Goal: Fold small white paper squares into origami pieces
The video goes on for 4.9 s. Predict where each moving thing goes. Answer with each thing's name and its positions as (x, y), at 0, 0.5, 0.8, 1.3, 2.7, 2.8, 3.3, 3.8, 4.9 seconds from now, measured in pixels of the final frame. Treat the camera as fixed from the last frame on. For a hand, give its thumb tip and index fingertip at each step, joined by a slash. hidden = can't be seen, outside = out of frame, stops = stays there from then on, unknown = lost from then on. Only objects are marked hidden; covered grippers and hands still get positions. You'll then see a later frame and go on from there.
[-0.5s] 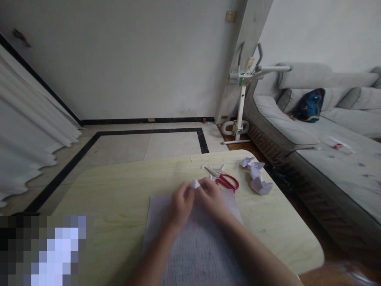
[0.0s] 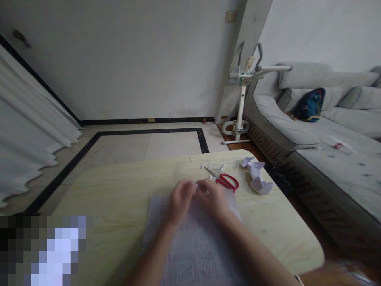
left hand: (193, 185)/(195, 184) (196, 189)/(195, 179) (192, 190)/(195, 179) (191, 188)/(193, 181) (196, 187)/(193, 178) (196, 187)/(194, 179) (192, 183)/(193, 179) (195, 187)/(195, 184) (196, 189)/(196, 196)
right hand: (200, 189)/(196, 188) (201, 186)/(197, 185) (199, 188)/(195, 186) (196, 189)/(190, 189) (197, 184)/(196, 185) (197, 184)/(196, 186) (199, 182)/(197, 180) (196, 184)/(197, 188) (199, 183)/(199, 186)

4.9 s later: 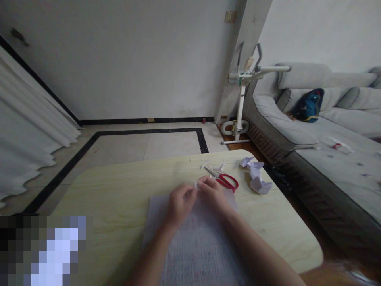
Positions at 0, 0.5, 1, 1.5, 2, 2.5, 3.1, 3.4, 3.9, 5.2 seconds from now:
left hand: (196, 189)/(196, 196) (196, 189)/(197, 190) (193, 186)/(194, 185) (195, 188)/(197, 190) (191, 184)/(193, 185) (190, 184)/(190, 181) (195, 188)/(197, 189) (192, 186)/(193, 187) (194, 186)/(195, 189) (189, 183)/(190, 184)

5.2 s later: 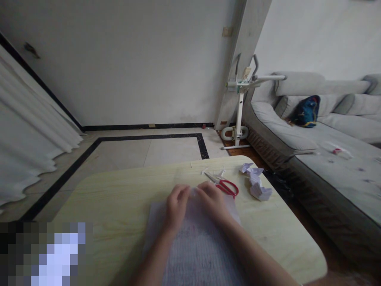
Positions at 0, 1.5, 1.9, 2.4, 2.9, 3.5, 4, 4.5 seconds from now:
small folded white paper piece: (193, 191) (195, 192) (194, 190) (200, 191) (200, 191) (196, 193) (249, 173) hidden
left hand: (189, 189)/(190, 190) (189, 189)/(190, 189) (192, 189)/(191, 198) (194, 190)/(194, 197) (195, 191)/(193, 199) (196, 194)/(192, 203) (191, 194)/(193, 201) (191, 194)/(192, 200)
right hand: (197, 189)/(198, 192) (193, 194)/(193, 196) (195, 193)/(198, 196) (197, 192)/(198, 195) (198, 190)/(198, 192) (197, 195)/(195, 196) (246, 179)/(243, 178) (266, 185)/(262, 183)

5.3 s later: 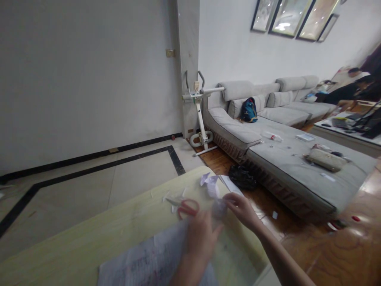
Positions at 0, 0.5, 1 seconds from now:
left hand: (218, 225)/(213, 212) (214, 216)/(215, 208) (213, 219)/(211, 208)
right hand: (225, 200)/(223, 201) (225, 210)/(223, 211) (226, 205)/(226, 208)

